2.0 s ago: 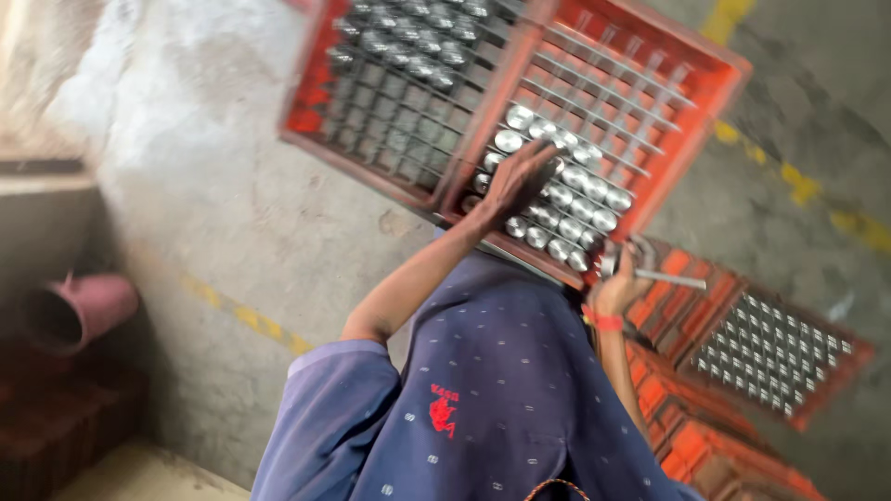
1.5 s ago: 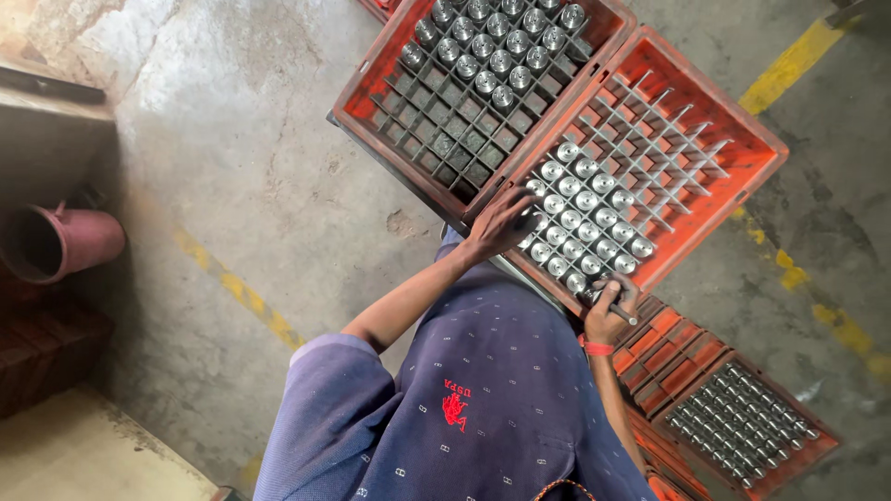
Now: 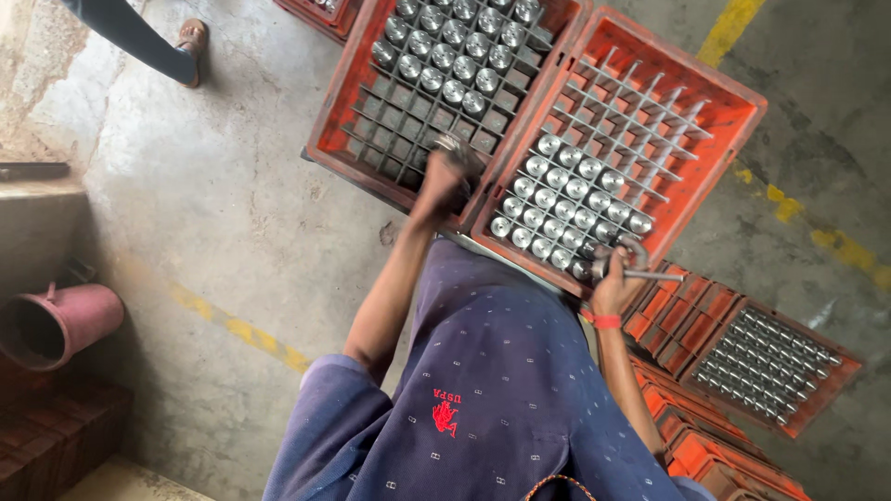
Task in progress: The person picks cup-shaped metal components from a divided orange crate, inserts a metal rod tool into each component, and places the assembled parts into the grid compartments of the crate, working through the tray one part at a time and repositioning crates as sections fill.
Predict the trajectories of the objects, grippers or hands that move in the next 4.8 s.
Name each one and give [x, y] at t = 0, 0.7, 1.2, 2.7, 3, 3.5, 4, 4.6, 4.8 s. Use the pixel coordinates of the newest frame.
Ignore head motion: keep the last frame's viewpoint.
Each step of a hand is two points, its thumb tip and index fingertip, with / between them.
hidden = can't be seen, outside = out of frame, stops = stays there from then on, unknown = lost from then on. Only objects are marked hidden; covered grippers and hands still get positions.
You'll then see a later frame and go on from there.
metal rod tool with round head: [622, 271] [655, 289] [699, 304] [590, 264] [601, 292] [713, 332] [671, 335] [600, 304] [595, 305]
cup-shaped metal component: [452, 150] [595, 290] [640, 204] [625, 209] stops
cup-shaped metal component: hidden [518, 124] [518, 124] [536, 264] [560, 290] [616, 235] [645, 222] stops
cup-shaped metal component: hidden [458, 106] [458, 106] [458, 106] [458, 106] [458, 106] [458, 106] [453, 113] [424, 123]
left hand: [476, 163]/[474, 161] [617, 313]/[616, 289] [649, 215]/[683, 202] [535, 276]/[530, 259] [563, 304]/[562, 280] [611, 254]/[638, 228] [598, 232]/[614, 215] [469, 120]/[456, 99] [443, 136]/[425, 113]
right hand: [618, 249]/[621, 239] [641, 265]/[637, 258] [701, 280]/[706, 272] [582, 241]/[584, 232] [591, 268]/[592, 258] [716, 309]/[721, 303] [669, 313]/[672, 305] [594, 284]/[598, 277] [589, 283]/[592, 276]

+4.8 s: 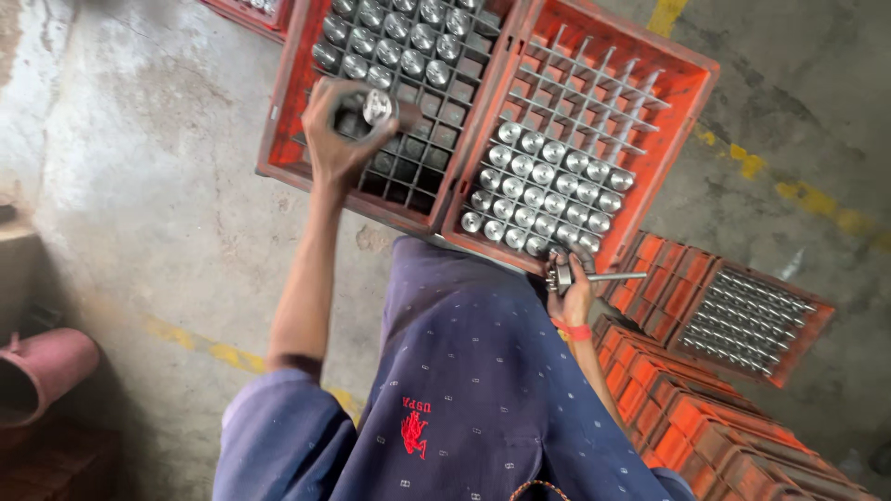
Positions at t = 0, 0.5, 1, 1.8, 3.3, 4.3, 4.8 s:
metal rod tool with round head: [581, 277] [562, 244] [601, 267] [639, 287] [594, 279] [632, 292] [590, 284]
cup-shaped metal component: [373, 109] [496, 256] [541, 280] [523, 115] stops
cup-shaped metal component: [379, 77] [379, 77] [379, 77] [379, 77] [536, 283] [542, 123] [542, 123]
left hand: [392, 122]/[368, 98] [509, 266]/[504, 248] [559, 298]/[555, 274] [522, 129]/[533, 119] [546, 300]/[547, 274] [529, 138]/[532, 123] [375, 79]/[344, 53]
right hand: [572, 256]/[575, 247] [546, 221]/[549, 211] [582, 248]/[580, 240] [634, 265]/[635, 256] [578, 253]/[575, 244] [627, 269]/[631, 261] [581, 260]/[584, 251]

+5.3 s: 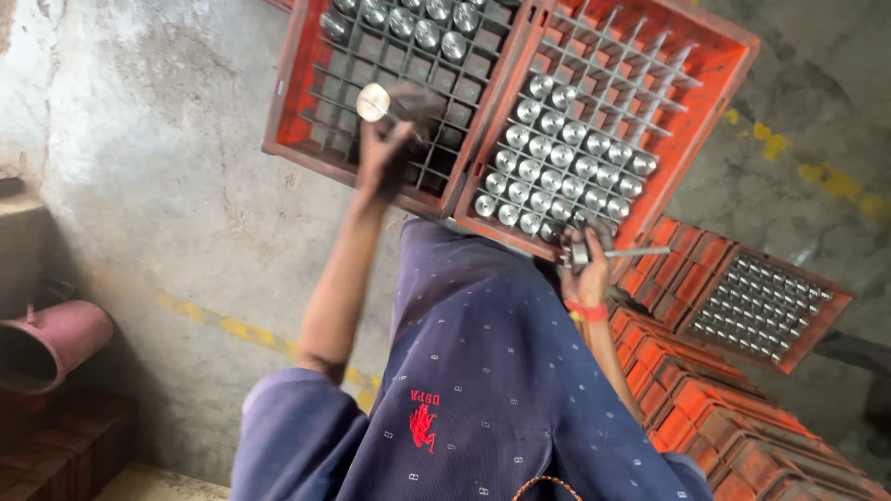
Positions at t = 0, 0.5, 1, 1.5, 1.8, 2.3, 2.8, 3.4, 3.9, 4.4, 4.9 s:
metal rod tool with round head: [597, 255] [617, 253] [654, 256] [661, 275] [642, 287] [598, 271] [587, 246] [648, 256] [674, 271] [635, 277] [599, 259]
cup-shaped metal component: [381, 104] [547, 255] [570, 254] [585, 114] stops
cup-shaped metal component: [334, 25] [334, 25] [334, 25] [334, 25] [334, 25] [315, 39] [505, 234] [576, 253] [616, 126] [606, 121] [606, 121]
cup-shaped metal component: [454, 45] [454, 45] [454, 45] [454, 45] [454, 45] [454, 45] [454, 45] [454, 45] [454, 45] [454, 45] [410, 91]
left hand: [411, 127]/[403, 95] [563, 275]/[561, 250] [587, 280]/[583, 245] [583, 125]/[598, 112] [429, 78]/[421, 39] [339, 40]/[309, 17] [522, 241]/[517, 225] [588, 275]/[586, 240] [611, 128]/[628, 121] [471, 67]/[452, 23] [439, 113]/[439, 92]
right hand: [588, 233]/[591, 222] [606, 225]/[606, 212] [652, 231]/[652, 224] [659, 253]/[663, 245] [639, 263]/[641, 255] [593, 249]/[595, 240] [577, 223]/[579, 214] [645, 231]/[647, 223] [678, 248]/[681, 242] [630, 255]/[634, 249] [591, 235]/[593, 226]

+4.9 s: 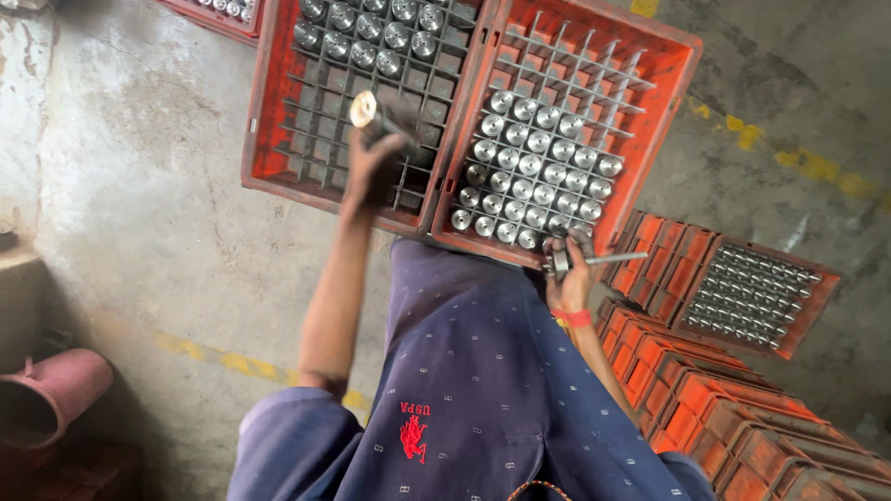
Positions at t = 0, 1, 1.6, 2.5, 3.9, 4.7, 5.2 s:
metal rod tool with round head: [579, 262] [651, 255] [654, 280] [583, 269] [652, 272] [593, 272] [568, 259]
cup-shaped metal component: [373, 116] [555, 230] [595, 137] stops
cup-shaped metal component: [388, 63] [388, 63] [388, 63] [371, 95] [612, 143] [620, 145] [620, 145]
cup-shaped metal component: [362, 54] [362, 54] [362, 54] [362, 54] [362, 54] [365, 59] [420, 162]
left hand: [399, 133]/[399, 114] [569, 262]/[569, 209] [581, 137]/[592, 137] [381, 124]/[367, 87] [616, 150]/[631, 138] [378, 66]/[361, 29] [455, 165]/[450, 166]
right hand: [569, 239]/[570, 230] [655, 228]/[653, 216] [657, 257]/[656, 248] [583, 245]/[581, 235] [668, 252]/[658, 235] [602, 250]/[590, 234] [573, 238]/[560, 225]

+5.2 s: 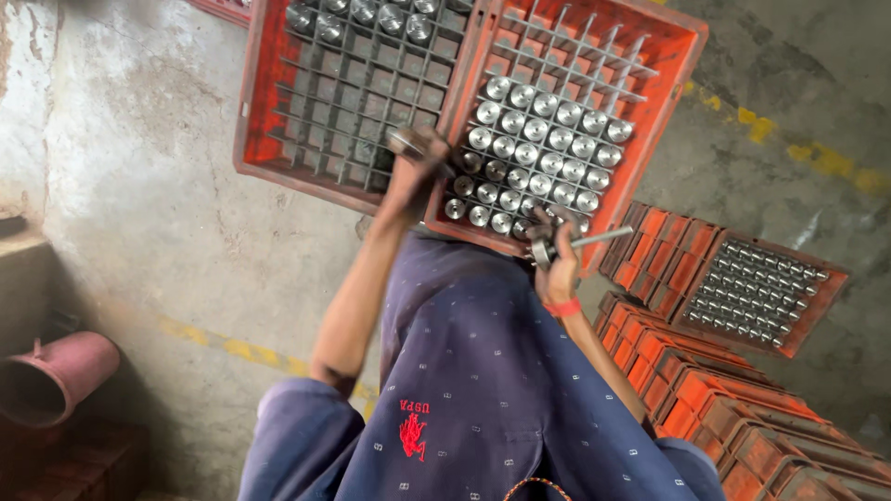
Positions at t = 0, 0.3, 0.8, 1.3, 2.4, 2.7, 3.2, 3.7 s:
metal rod tool with round head: [561, 248] [582, 238] [607, 247] [652, 255] [594, 262] [572, 237] [591, 256] [687, 250]
cup-shaped metal component: [411, 145] [521, 244] [556, 255] [509, 62] [503, 54] stops
cup-shaped metal component: [330, 26] [330, 26] [330, 26] [330, 26] [305, 56] [450, 180] [543, 262] [531, 132]
left hand: [444, 147]/[440, 149] [529, 257]/[525, 237] [556, 273]/[544, 244] [503, 72]/[524, 54] [321, 78]/[292, 51] [455, 189]/[458, 166] [545, 275]/[548, 249] [533, 152]/[531, 117]
right hand: [566, 226]/[554, 213] [592, 212]/[573, 199] [613, 228]/[597, 214] [671, 234]/[658, 221] [609, 239]/[593, 227] [580, 209]/[565, 195] [597, 232]/[575, 217] [709, 231]/[693, 217]

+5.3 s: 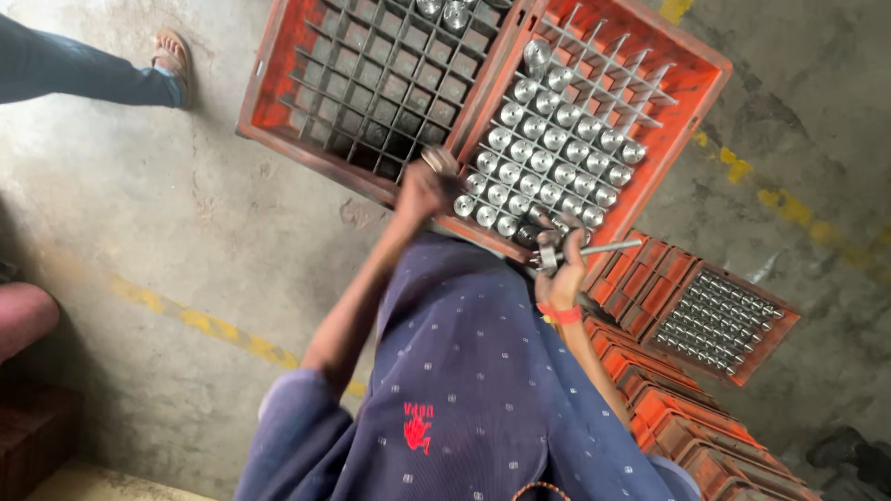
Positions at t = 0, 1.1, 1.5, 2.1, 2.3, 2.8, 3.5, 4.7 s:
metal rod tool with round head: [568, 255] [666, 275] [633, 282] [610, 277] [606, 282] [579, 276] [553, 237] [620, 247]
cup-shaped metal component: [441, 166] [565, 110] [575, 94] stops
cup-shaped metal component: [457, 14] [457, 14] [457, 14] [457, 14] [457, 14] [432, 13] [506, 247] [613, 105]
left hand: [457, 180]/[449, 167] [562, 131]/[579, 96] [567, 65]/[581, 25] [540, 67]/[550, 35] [488, 45]/[481, 10] [457, 25]/outside [507, 261]/[507, 236] [522, 140]/[527, 122]
right hand: [581, 230]/[567, 219] [685, 258]/[674, 241] [652, 263]/[637, 250] [626, 257]/[611, 245] [622, 261]/[609, 248] [596, 254]/[582, 241] [565, 210]/[542, 200] [640, 221]/[621, 209]

